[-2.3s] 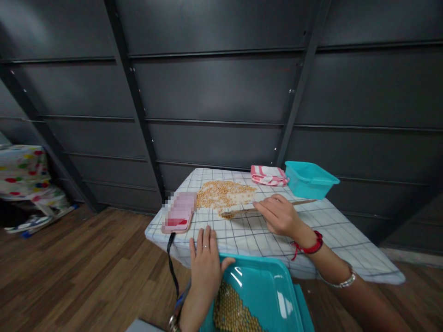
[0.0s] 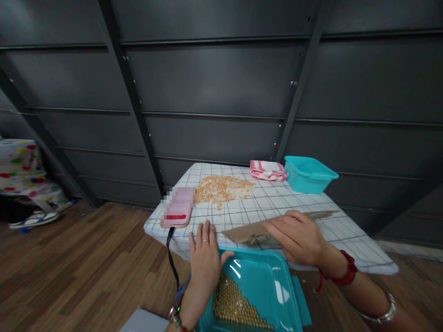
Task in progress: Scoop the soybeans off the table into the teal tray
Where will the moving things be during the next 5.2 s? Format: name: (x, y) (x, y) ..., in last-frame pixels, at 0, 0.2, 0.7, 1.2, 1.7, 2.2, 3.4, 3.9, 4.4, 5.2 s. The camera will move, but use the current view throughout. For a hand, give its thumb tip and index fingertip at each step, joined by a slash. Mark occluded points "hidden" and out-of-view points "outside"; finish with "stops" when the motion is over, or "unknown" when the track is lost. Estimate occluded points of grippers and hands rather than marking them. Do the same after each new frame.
brown cardboard strip: (271, 228) (273, 229) (280, 238) (275, 228) (270, 219) (266, 201) (264, 210) (266, 206) stops
right hand: (281, 235)/(263, 229) (281, 236)/(264, 231) (300, 249)/(276, 243) unknown

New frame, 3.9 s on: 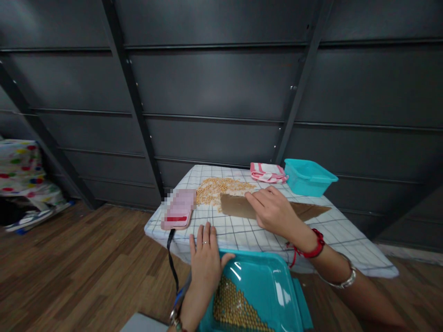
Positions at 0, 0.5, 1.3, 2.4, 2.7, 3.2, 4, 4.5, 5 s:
brown cardboard strip: (267, 207) (267, 207) (269, 206) (274, 180) (268, 187) (263, 192) (262, 194) stops
pile of soybeans: (219, 190) (219, 190) (219, 190) (219, 190) (228, 188) stops
right hand: (258, 206)/(245, 197) (257, 206)/(245, 197) (267, 208)/(255, 203) (281, 178)/(269, 174) (274, 186)/(262, 183) (266, 193)/(255, 190) (264, 196)/(252, 194) (269, 198)/(256, 194) (269, 198)/(256, 194)

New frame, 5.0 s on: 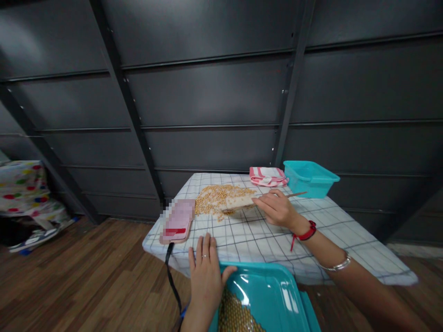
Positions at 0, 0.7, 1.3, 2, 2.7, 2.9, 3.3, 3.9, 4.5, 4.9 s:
brown cardboard strip: (259, 204) (258, 204) (257, 205) (255, 205) (263, 205) (265, 204) (267, 206) (270, 211) (272, 214) (274, 215)
right hand: (265, 205)/(251, 202) (264, 205)/(250, 202) (264, 206)/(249, 202) (261, 206)/(246, 203) (269, 206)/(254, 202) (269, 205)/(255, 201) (273, 208)/(256, 203) (276, 216)/(262, 213) (281, 221)/(265, 216) (281, 219)/(264, 215)

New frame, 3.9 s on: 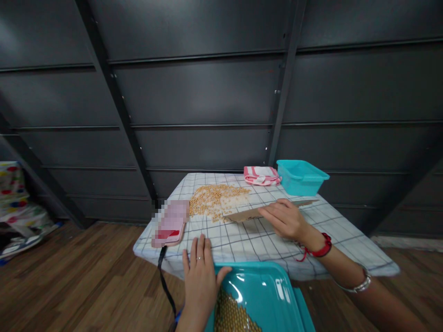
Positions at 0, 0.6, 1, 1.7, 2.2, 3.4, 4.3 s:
brown cardboard strip: (264, 211) (266, 214) (268, 215) (269, 213) (271, 221) (279, 215) (280, 218)
right hand: (270, 216)/(256, 213) (275, 220)/(260, 216) (275, 219)/(259, 215) (278, 217)/(261, 213) (280, 226)/(262, 221) (283, 218)/(263, 212) (284, 220)/(264, 214)

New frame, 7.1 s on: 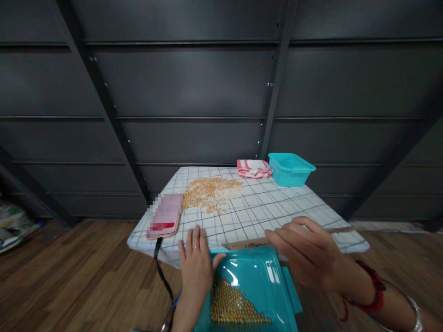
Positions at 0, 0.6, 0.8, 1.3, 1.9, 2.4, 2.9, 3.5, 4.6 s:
brown cardboard strip: (284, 239) (293, 224) (294, 226) (299, 243) (273, 202) (255, 199) (255, 205) (253, 203) (255, 217)
right hand: (284, 249)/(265, 238) (290, 224)/(271, 218) (292, 227)/(272, 222) (301, 249)/(279, 242) (275, 202)/(258, 197) (256, 201)/(242, 198) (255, 206)/(242, 204) (253, 205)/(241, 202) (256, 221)/(243, 218)

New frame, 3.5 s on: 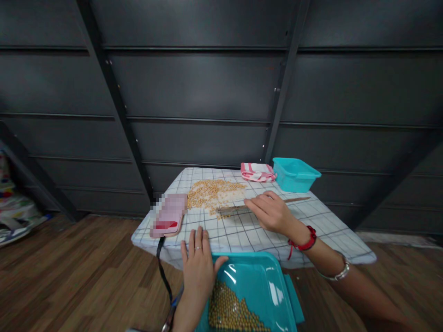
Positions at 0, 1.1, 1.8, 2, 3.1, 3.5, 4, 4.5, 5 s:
brown cardboard strip: (258, 206) (259, 220) (259, 222) (253, 222) (276, 235) (269, 217) (261, 195) (255, 185) (257, 190)
right hand: (257, 208)/(245, 204) (260, 224)/(247, 220) (262, 227)/(248, 223) (259, 228)/(245, 224) (296, 237)/(275, 233) (275, 220)/(261, 218) (268, 194)/(254, 191) (260, 185)/(247, 182) (261, 190)/(248, 187)

